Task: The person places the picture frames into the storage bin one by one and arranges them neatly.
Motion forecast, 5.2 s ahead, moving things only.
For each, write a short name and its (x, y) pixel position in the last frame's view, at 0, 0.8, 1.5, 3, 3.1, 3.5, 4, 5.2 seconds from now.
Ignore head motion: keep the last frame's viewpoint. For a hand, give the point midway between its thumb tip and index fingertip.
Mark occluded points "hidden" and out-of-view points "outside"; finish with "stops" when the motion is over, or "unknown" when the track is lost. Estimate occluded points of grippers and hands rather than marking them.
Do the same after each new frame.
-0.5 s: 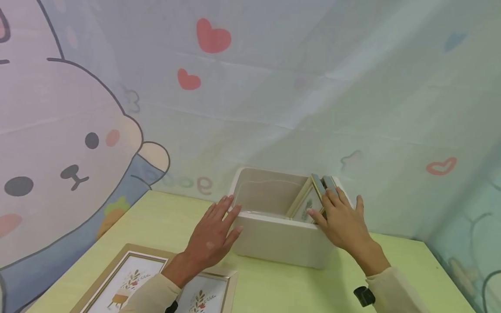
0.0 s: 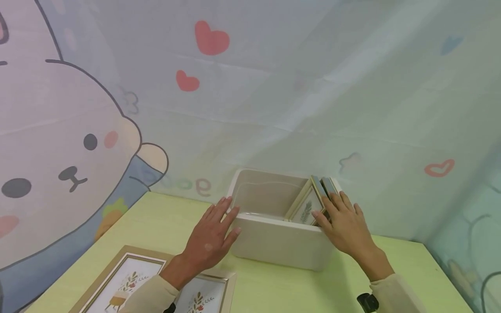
left hand: (238, 214) (235, 212) (221, 223) unknown

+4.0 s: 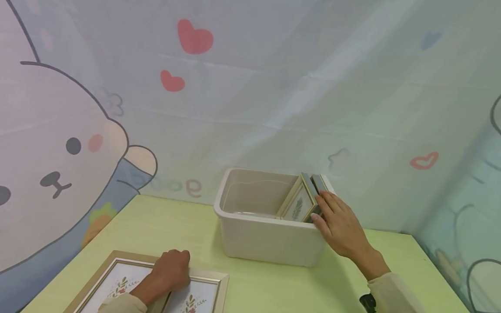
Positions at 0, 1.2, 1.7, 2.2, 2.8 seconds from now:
cream picture frame with floral deer print: (191, 304) (191, 301) (193, 305) (200, 297) hidden
left hand: (186, 263) (191, 255) (193, 257) (195, 249) unknown

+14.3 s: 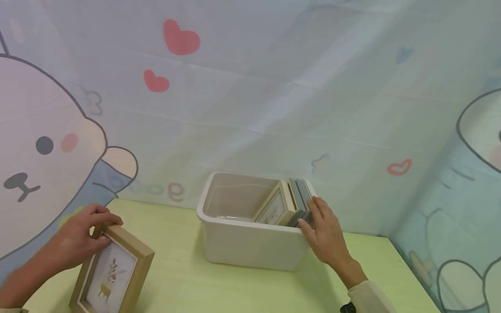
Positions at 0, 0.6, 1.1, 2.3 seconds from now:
brown wooden picture frame with floral deer print: (110, 277) (110, 278) (115, 275) (163, 209)
left hand: (122, 227) (117, 228) (116, 227) (167, 163)

